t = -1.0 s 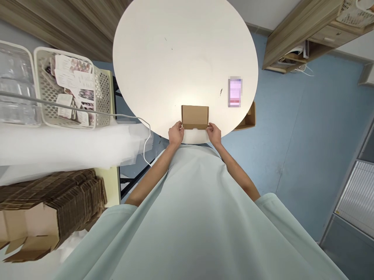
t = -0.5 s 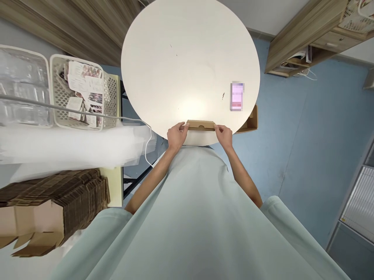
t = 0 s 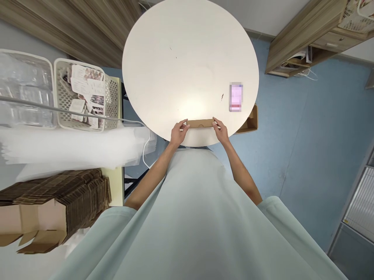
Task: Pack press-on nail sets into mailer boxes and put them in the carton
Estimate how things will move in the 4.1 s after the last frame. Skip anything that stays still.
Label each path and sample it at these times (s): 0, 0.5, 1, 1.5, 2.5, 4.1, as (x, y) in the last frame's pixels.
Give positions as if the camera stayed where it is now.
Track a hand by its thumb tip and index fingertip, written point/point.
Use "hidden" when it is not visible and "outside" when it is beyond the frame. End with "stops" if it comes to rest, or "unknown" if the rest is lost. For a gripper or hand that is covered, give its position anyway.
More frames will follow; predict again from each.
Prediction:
small brown cardboard mailer box: (200, 124) (200, 122) (201, 134) (213, 146) (273, 154) (249, 110)
left hand: (189, 124)/(188, 120) (189, 123)/(188, 119) (193, 142)/(190, 136) (204, 156)/(201, 147) (265, 156)/(259, 151) (254, 113)/(250, 111)
right hand: (212, 121)/(210, 117) (212, 119)/(210, 117) (210, 139)/(211, 136) (224, 157)/(225, 151) (291, 167)/(286, 165) (250, 116)/(251, 116)

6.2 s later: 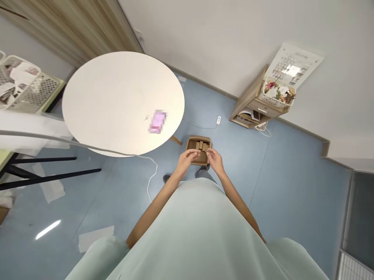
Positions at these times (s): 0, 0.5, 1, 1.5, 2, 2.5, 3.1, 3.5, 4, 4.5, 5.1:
left hand: (198, 153)/(198, 152) (122, 174)/(131, 169) outside/(11, 183) outside outside (4, 107)/(18, 102) outside outside outside outside outside
right hand: (206, 152)/(205, 150) (156, 168)/(160, 160) (47, 173)/(64, 164) outside outside outside outside outside outside outside outside

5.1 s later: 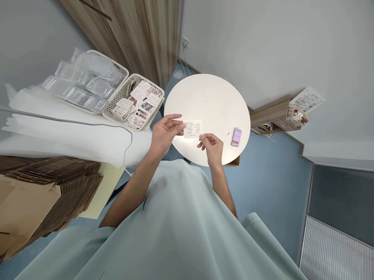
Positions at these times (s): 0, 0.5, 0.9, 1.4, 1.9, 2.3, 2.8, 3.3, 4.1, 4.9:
card of dark blue press-on nails: (192, 129) (190, 133) (188, 129) (191, 128) (191, 127) (190, 130) (191, 138) (195, 138) (192, 133) (178, 135)
left hand: (188, 125)/(182, 117) (188, 130)/(193, 119) (193, 128)/(185, 114) (186, 120)/(180, 114) (179, 112)/(185, 122) (185, 120)/(187, 127) (188, 136)/(185, 120) (192, 140)/(200, 136) (187, 134)/(182, 125) (173, 136)/(170, 130)
right hand: (200, 134)/(201, 139) (193, 137)/(193, 143) (187, 137)/(189, 139) (199, 130)/(199, 136) (199, 129)/(198, 135) (199, 132)/(199, 136) (200, 135)/(201, 132) (203, 133)/(203, 130) (200, 130)/(199, 134) (177, 141)/(176, 124)

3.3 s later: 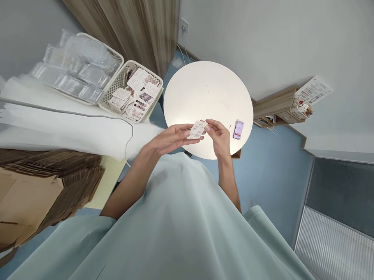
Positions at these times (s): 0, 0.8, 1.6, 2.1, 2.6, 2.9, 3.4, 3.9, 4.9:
card of dark blue press-on nails: (197, 130) (193, 124) (179, 127) (181, 131) stops
clear hinged plastic case: hidden hidden hidden hidden hidden hidden (86, 93) (106, 94) (202, 130)
left hand: (193, 131)/(202, 127) (188, 126)/(182, 116) (174, 128)/(170, 121) (159, 130)/(157, 124) (133, 118)/(129, 112) (106, 101)/(92, 89) (106, 102)/(103, 91) (110, 96)/(107, 89) (207, 133)/(197, 123)
right hand: (205, 125)/(205, 121) (202, 121)/(201, 126) (177, 133)/(176, 115) (180, 136)/(181, 123) (164, 126)/(169, 111) (139, 116)/(145, 100) (138, 115)/(141, 103) (144, 113)/(147, 103) (203, 134)/(202, 132)

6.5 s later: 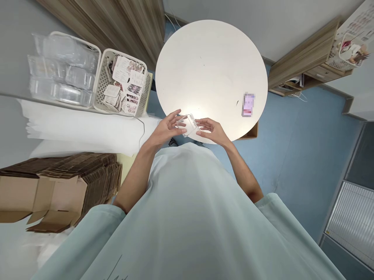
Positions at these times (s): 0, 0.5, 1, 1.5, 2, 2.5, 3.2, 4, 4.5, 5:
card of dark blue press-on nails: (180, 117) (180, 117) (180, 117) (180, 118) (182, 119) (190, 114) (189, 124) (184, 134) (187, 138) (185, 131)
clear hinged plastic case: (190, 126) (189, 123) (180, 124) (159, 129) (151, 134) (167, 127) (187, 125) (184, 128) (187, 131) (185, 125)
left hand: (188, 130)/(183, 109) (183, 129)/(178, 110) (177, 130)/(170, 108) (157, 133)/(147, 117) (149, 138)/(139, 123) (163, 131)/(156, 115) (181, 132)/(178, 108) (178, 133)/(175, 112) (180, 136)/(179, 117) (178, 125)/(178, 110)
right hand: (195, 133)/(194, 123) (197, 108)/(196, 114) (182, 108)/(185, 115) (182, 119)/(185, 114) (186, 122)/(186, 117) (194, 115)/(198, 114) (195, 126)/(200, 122) (189, 131)/(190, 129) (194, 107)/(194, 113) (195, 108)/(192, 108)

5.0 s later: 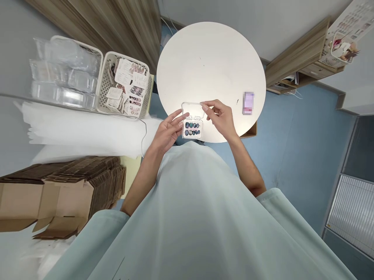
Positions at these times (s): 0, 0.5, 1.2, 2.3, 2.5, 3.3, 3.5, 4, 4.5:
card of dark blue press-on nails: (192, 129) (192, 118) (194, 117) (181, 115) (181, 117) (181, 120) stops
clear hinged plastic case: (192, 123) (192, 118) (194, 116) (181, 115) (181, 117) stops
left hand: (185, 123)/(183, 109) (183, 112)/(183, 103) (184, 115)/(182, 107) (176, 119)/(175, 117) (176, 120)/(175, 119) (175, 126)/(177, 123) (171, 126)/(173, 123) (129, 136)/(125, 128) (124, 136)/(118, 131)
right hand: (203, 105)/(198, 106) (199, 126)/(197, 121) (198, 120)/(200, 127) (183, 118)/(187, 124) (184, 122)/(186, 124) (186, 125)/(185, 126) (184, 123)/(184, 124) (141, 124)/(142, 124) (125, 135)/(125, 135)

